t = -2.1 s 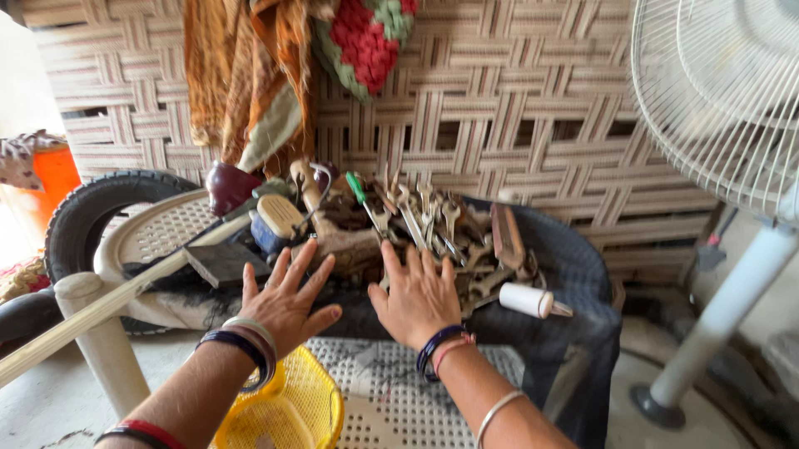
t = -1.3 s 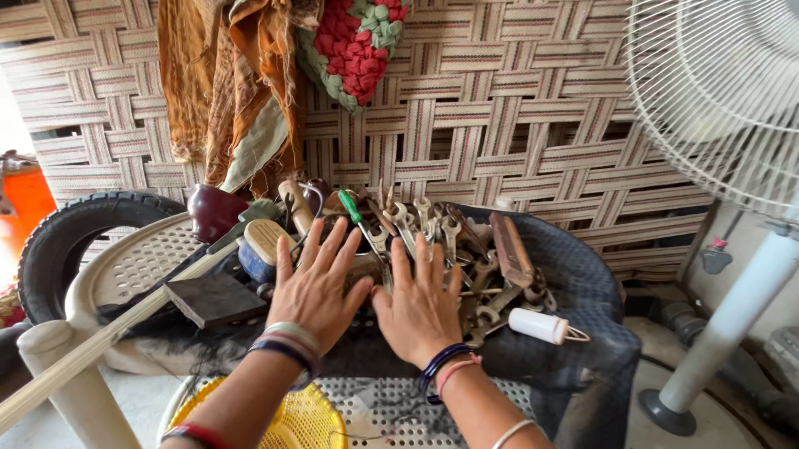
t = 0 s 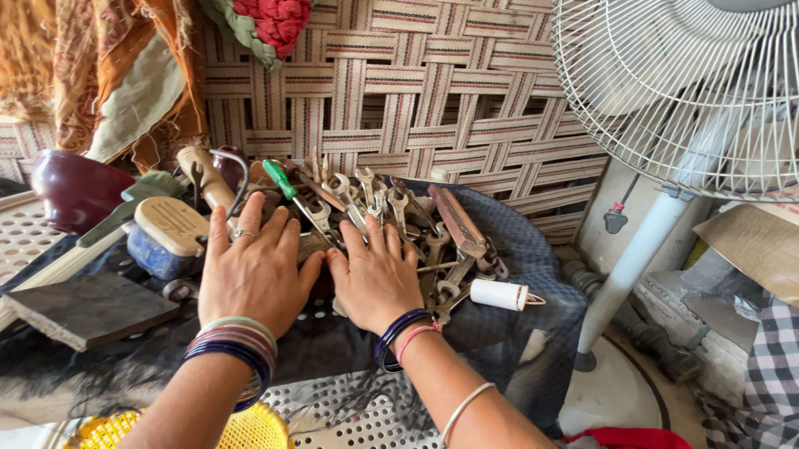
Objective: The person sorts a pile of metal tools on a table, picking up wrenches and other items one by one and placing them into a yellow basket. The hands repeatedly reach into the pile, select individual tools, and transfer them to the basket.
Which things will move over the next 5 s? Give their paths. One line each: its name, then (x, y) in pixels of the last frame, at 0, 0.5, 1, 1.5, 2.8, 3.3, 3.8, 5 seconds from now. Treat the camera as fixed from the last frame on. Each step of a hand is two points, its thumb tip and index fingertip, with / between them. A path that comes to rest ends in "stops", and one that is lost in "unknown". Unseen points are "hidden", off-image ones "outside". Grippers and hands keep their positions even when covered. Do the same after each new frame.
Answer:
shiny medium wrench: (326, 231) (326, 231) (326, 231) (326, 231) (326, 231) (326, 231) (338, 254) (351, 249)
left hand: (319, 255)/(290, 216) (313, 254)/(281, 218) (310, 253)/(281, 218) (313, 260)/(284, 214) (309, 262)/(281, 218) (305, 261)/(299, 229) (305, 263)/(295, 224) (322, 292)/(319, 226)
right hand: (332, 253)/(348, 221) (331, 253)/(344, 226) (331, 253)/(345, 228) (334, 256)/(347, 233) (348, 259)/(358, 234) (315, 303)/(338, 267) (353, 283)/(350, 257) (360, 274)/(361, 251)

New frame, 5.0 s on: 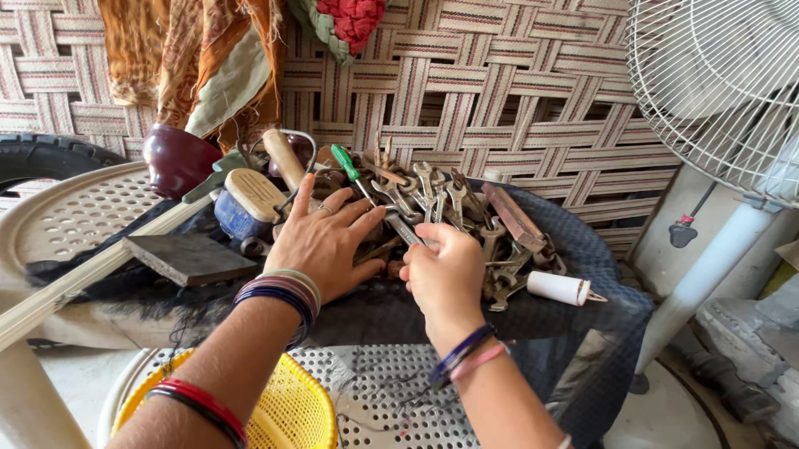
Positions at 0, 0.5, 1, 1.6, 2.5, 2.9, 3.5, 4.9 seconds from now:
yellow plastic basket: (275, 407) (275, 407) (275, 407) (275, 407) (241, 429) (262, 418) (298, 406) (311, 399)
shiny medium wrench: (404, 231) (400, 247) (332, 276) (238, 366) (223, 414) (243, 410) (277, 409) (245, 413)
left hand: (379, 264)/(380, 202) (368, 251)/(372, 184) (320, 244)/(331, 189) outside/(292, 360) (171, 412)/(141, 376) (190, 431)/outside (213, 437)/(210, 447) (236, 430)/(200, 423)
right hand: (414, 250)/(416, 230) (398, 287)/(401, 269) (342, 338)/(338, 318) (285, 418)/(269, 399) (272, 444)/(254, 437) (289, 444)/(264, 435) (301, 442)/(284, 430) outside/(249, 427)

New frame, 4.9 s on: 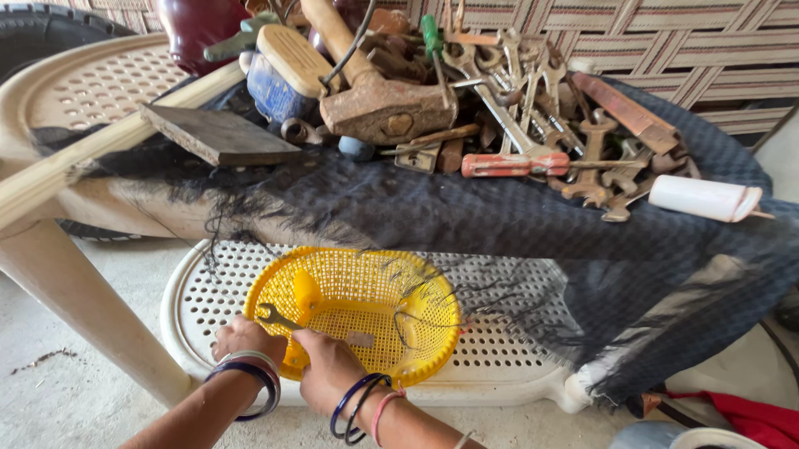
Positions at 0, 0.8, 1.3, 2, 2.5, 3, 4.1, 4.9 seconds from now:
shiny medium wrench: (287, 323) (265, 355) stops
left hand: (278, 336)/(244, 327) (434, 340)/(430, 332) (498, 112)/(496, 72) (510, 140)/(517, 59) (506, 140)/(500, 91) (501, 140)/(501, 88) (493, 143)/(498, 87) (464, 118)/(475, 54)
right hand: (312, 366)/(292, 337) (474, 357)/(468, 336) (654, 72)/(646, 52) (534, 132)/(533, 101) (532, 135)/(536, 127) (536, 135)/(526, 111) (551, 128)/(528, 116) (484, 144)/(469, 75)

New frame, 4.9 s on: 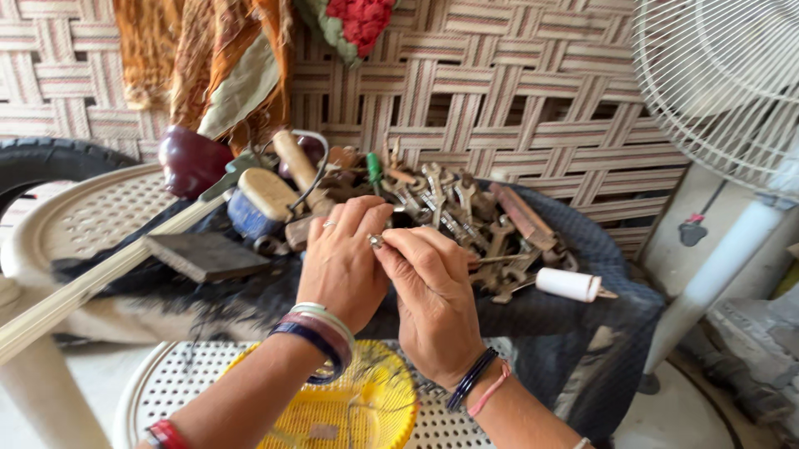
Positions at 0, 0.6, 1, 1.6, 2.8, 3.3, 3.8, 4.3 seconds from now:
small metal wrench: (377, 241) (267, 391) (263, 411) (287, 414) hidden (322, 438) stops
left hand: (388, 246)/(390, 209) (257, 420)/(275, 367) (247, 419)/(264, 361) (278, 407)/(276, 361) (338, 441)/(347, 395) (436, 286)/(449, 246) (411, 252)/(401, 219) (419, 257)/(407, 238)
right hand: (392, 272)/(377, 237) (276, 441)/(255, 416) (276, 430)/(269, 407) (283, 439)/(297, 428) (339, 432)/(347, 428) (465, 265)/(472, 262) (471, 252)/(479, 243) (458, 258)/(459, 255)

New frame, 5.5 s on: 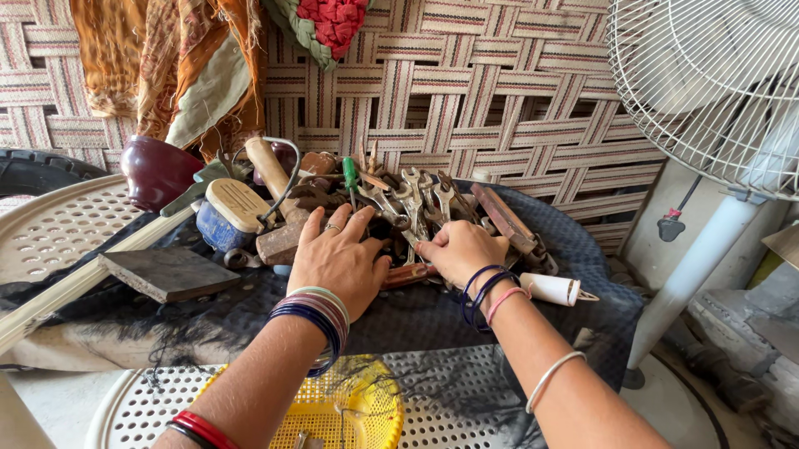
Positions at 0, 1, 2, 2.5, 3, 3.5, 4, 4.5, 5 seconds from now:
large open-ended wrench: (415, 242) (413, 183) (412, 187) (270, 400) (282, 394) (279, 391) (284, 386) (288, 413) (306, 442)
left hand: (388, 260)/(379, 245) (387, 258)/(379, 245) (358, 250)/(368, 201) (284, 399)/(282, 381) (264, 396)/(267, 393) (258, 386)/(258, 377) (269, 397)/(263, 380) (279, 405)/(267, 381) (301, 391)/(299, 368)
right hand: (417, 248)/(433, 258) (422, 226)/(434, 225) (435, 226)/(441, 207) (328, 392)/(319, 362) (327, 413)/(316, 386) (318, 418)/(307, 394) (324, 425)/(302, 399) (323, 425)/(314, 408) (319, 397)/(314, 386)

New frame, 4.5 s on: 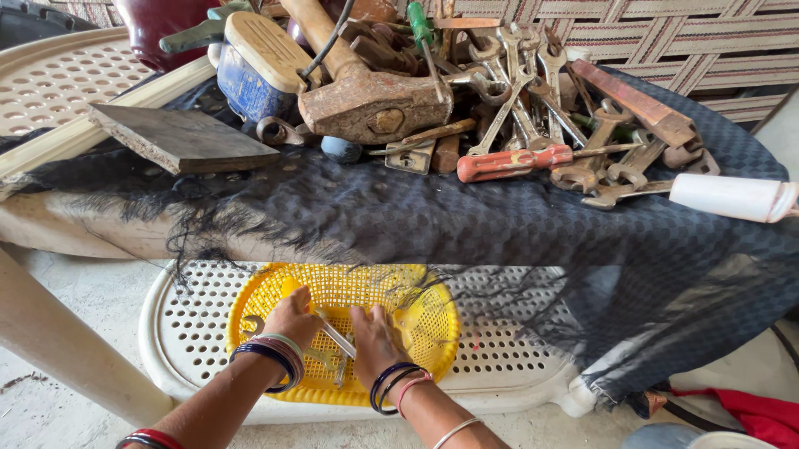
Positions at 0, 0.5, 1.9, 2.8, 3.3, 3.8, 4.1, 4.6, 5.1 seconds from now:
large open-ended wrench: (336, 335) (364, 387) stops
red-handled screwdriver: (526, 161) (526, 161) hidden (532, 162) (576, 144) (584, 106) (602, 111) (640, 88) (582, 215)
left hand: (321, 319)/(308, 293) (347, 309)/(344, 284) (511, 177)/(492, 132) (489, 189)/(477, 157) (514, 168)/(511, 137) (523, 146)/(491, 135) (526, 148)/(486, 148) (549, 161)/(531, 119) (399, 282)/(419, 204)
right hand: (371, 347)/(361, 328) (373, 323)/(368, 311) (519, 144)/(541, 81) (540, 169)/(536, 148) (557, 161)/(554, 134) (584, 142)/(616, 148) (585, 135)/(609, 102) (552, 113)/(549, 110) (437, 266)/(445, 250)

